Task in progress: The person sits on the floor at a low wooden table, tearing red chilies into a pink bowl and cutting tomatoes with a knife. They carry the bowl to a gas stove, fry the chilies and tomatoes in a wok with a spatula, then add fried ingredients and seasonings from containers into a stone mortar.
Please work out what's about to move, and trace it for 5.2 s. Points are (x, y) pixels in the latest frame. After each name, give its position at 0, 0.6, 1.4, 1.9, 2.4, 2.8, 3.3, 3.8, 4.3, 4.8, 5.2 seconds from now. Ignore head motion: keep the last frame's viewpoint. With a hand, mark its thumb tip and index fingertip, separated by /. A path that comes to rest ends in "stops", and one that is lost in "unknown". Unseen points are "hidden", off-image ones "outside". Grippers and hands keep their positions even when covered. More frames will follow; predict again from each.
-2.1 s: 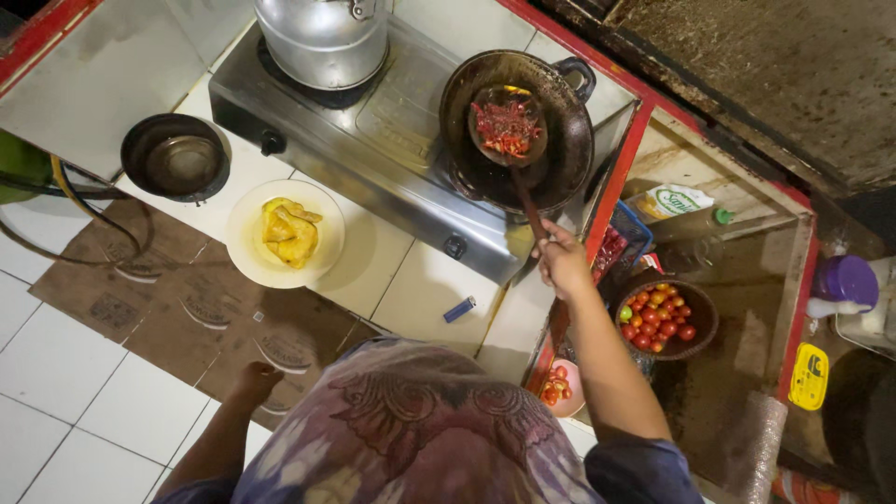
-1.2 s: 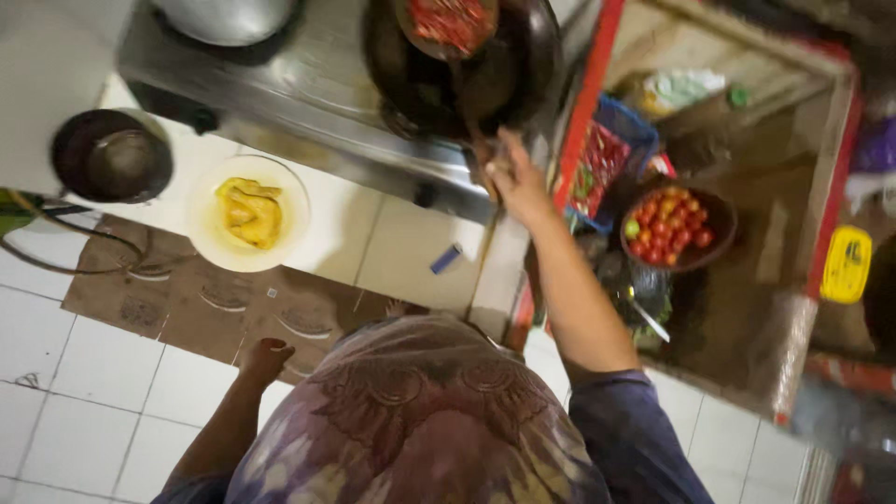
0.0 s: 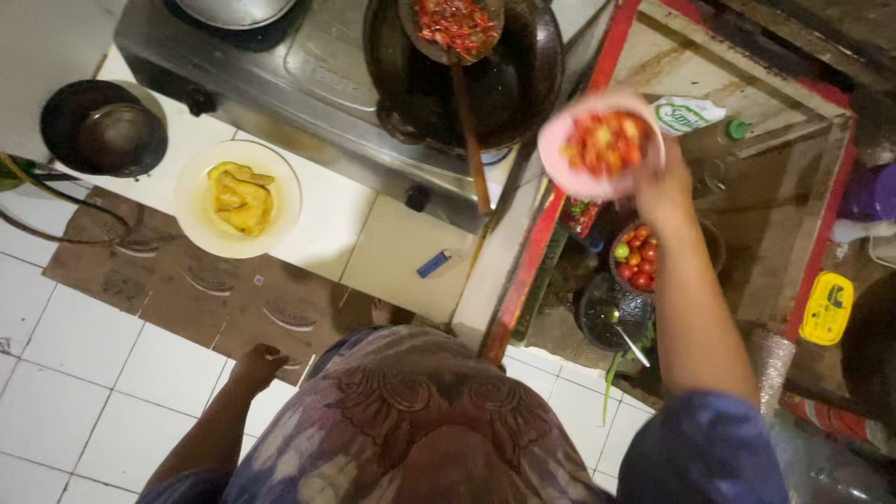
pink bowl: (601, 144) (661, 143) (522, 284) stops
kitchen knife: hidden hidden hidden hidden hidden (645, 292) (605, 245) (560, 213) (549, 223) (494, 113) (518, 85)
small red tomato: hidden hidden hidden hidden (644, 259) (654, 226) (583, 185) (541, 171) (544, 189) hidden hidden
left hand: (294, 354)/(280, 349) (265, 357)/(257, 352) (592, 304)/(595, 291) (636, 253)/(632, 249) (648, 262)/(656, 251) (646, 243)/(666, 211) (585, 200)/(588, 173) (538, 176)/(541, 166) (536, 192)/(536, 180) (498, 146)/(494, 145) (466, 116)/(456, 94)
right hand: (637, 174)/(646, 138) (658, 152)/(704, 121) (537, 291)/(551, 285) (534, 305)/(547, 296) (554, 338)/(567, 328) (637, 332)/(647, 294) (601, 274)/(617, 235) (575, 245)/(579, 200) (556, 212)/(559, 173) (497, 120)/(491, 126) (516, 93)/(543, 59)

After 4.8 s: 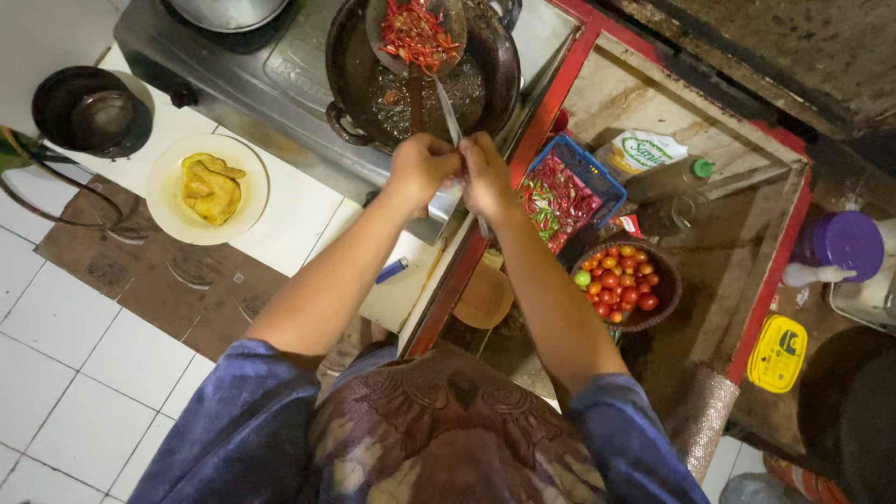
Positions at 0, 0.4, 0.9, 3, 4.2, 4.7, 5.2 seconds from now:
metal skimmer with wooden handle: (416, 63) (416, 63) (416, 63) (416, 63) (416, 63) (430, 58) (735, 155)
kitchen knife: (454, 129) (462, 101) (543, 371) (446, 120) (521, 245) (499, 242) (499, 242)
left hand: (457, 160)/(454, 160) (423, 127)/(414, 106) (597, 307)/(602, 306) (437, 147)/(441, 146) (371, 288)/(359, 276) (365, 298)/(362, 282) (343, 266)/(338, 252)
right hand: (455, 135)/(452, 141) (468, 109)/(500, 82) (540, 374)/(535, 364) (458, 117)/(450, 132) (529, 246)/(547, 230) (409, 165)/(427, 156) (632, 349)/(654, 337)

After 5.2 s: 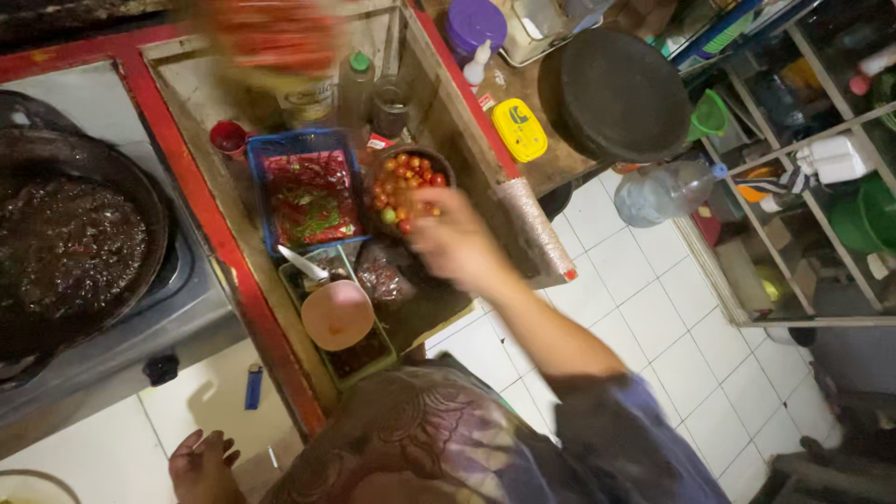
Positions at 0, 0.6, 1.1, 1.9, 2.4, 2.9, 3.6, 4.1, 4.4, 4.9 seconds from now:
metal skimmer with wooden handle: (287, 59) (667, 103) (175, 121) (72, 260) (4, 256) (32, 201) (75, 252) (8, 259) (30, 234) (140, 292)
left hand: (216, 429)/(198, 427) (254, 381)/(232, 384) (281, 374)/(267, 377) outside (250, 485)/(247, 489) (252, 494)/(247, 503) outside outside (255, 497)/outside (289, 464)/(276, 456)
right hand: (430, 234)/(430, 211) (674, 202)/(683, 188) (367, 169)/(350, 144) (236, 245)/(223, 239) (246, 247)/(206, 232) (246, 213)/(211, 199) (238, 251)/(225, 240) (245, 261)/(208, 246) (197, 256)/(177, 239) (322, 224)/(314, 225)

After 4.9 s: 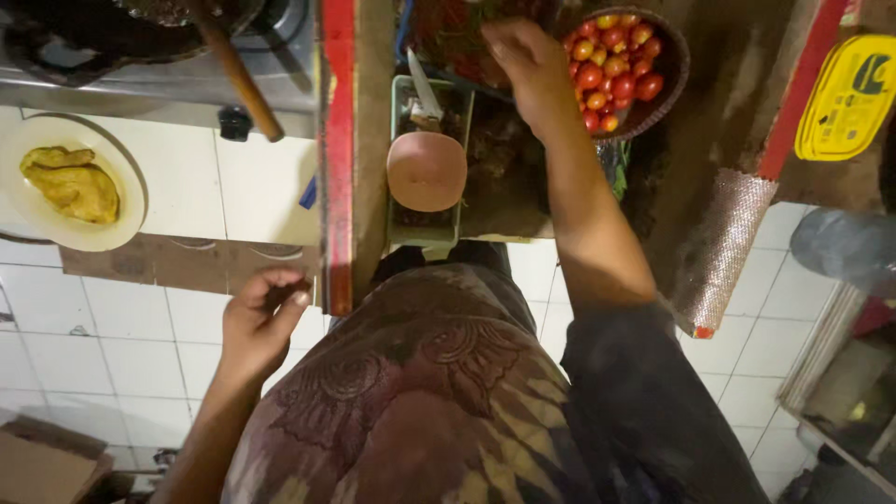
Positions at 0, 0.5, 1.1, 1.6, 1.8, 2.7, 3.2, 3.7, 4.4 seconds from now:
kitchen knife: (424, 92) (421, 126) (417, 164) (482, 182) (503, 188) (547, 95) (327, 93) outside outside
small red tomato: hidden hidden hidden hidden hidden (502, 14) (285, 25) outside hidden
round brown basket of tomatoes: (623, 73) (623, 73) (605, 35) (621, 24) stops
left hand: (308, 294)/(301, 278) (541, 100)/(548, 46) (540, 11)/outside (541, 48)/(562, 13) (536, 54)/(556, 32) (505, 44)/outside (297, 50)/outside outside outside
right hand: (478, 54)/(468, 47) (405, 96)/(400, 91) (423, 155)/(417, 143) (471, 198)/(466, 186) (493, 206)/(490, 196) (563, 133)/(538, 91) (387, 115)/(353, 63) (256, 2)/outside outside

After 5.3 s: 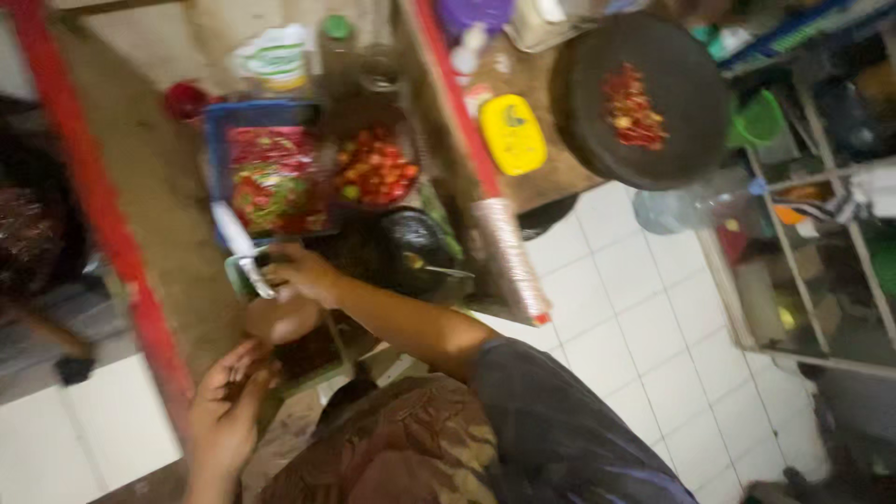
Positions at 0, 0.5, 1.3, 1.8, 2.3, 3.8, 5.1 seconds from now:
small clear plastic bag of seasoning: hidden (340, 280) (339, 260) (316, 229) (319, 194) (597, 91) (593, 97)
left hand: (263, 372)/(257, 343) (446, 289)/(440, 282) (357, 267)/(351, 252) (314, 223)/(309, 222) (321, 184)/(322, 177) (576, 117)/(561, 107) (572, 125)/(558, 120)
right hand: (260, 256)/(254, 241) (506, 272)/(494, 245) (538, 282)/(527, 261) (505, 255)/(497, 233) (402, 221)/(387, 191) (595, 98)/(594, 89) (590, 106)/(594, 99)

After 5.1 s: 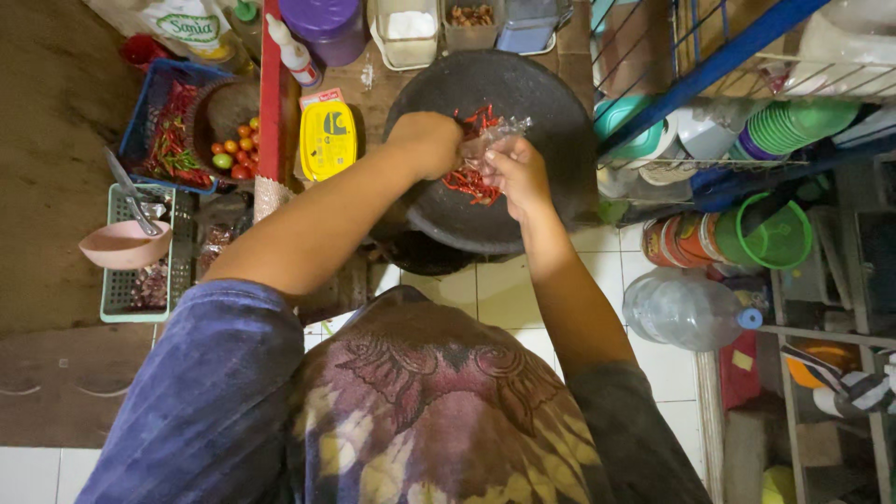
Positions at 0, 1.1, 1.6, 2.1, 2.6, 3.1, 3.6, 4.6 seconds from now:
small clear plastic bag of seasoning: (493, 141) (518, 157) (516, 142) (541, 141) (307, 127) (129, 232) (221, 250) (221, 250)
yellow plastic spoon: hidden hidden outside outside outside outside outside (486, 65)
left hand: (454, 163)/(447, 155) (478, 176)/(481, 165) (479, 157)/(480, 147) (506, 171)/(512, 154) (299, 125)/(302, 123) (141, 224)/(144, 232) (213, 266)/(189, 264) (307, 225)/(262, 200)
right hand: (489, 151)/(494, 144) (514, 170)/(520, 169) (511, 155)/(515, 153) (535, 148)/(539, 146) outside outside outside (561, 69)/(552, 71)

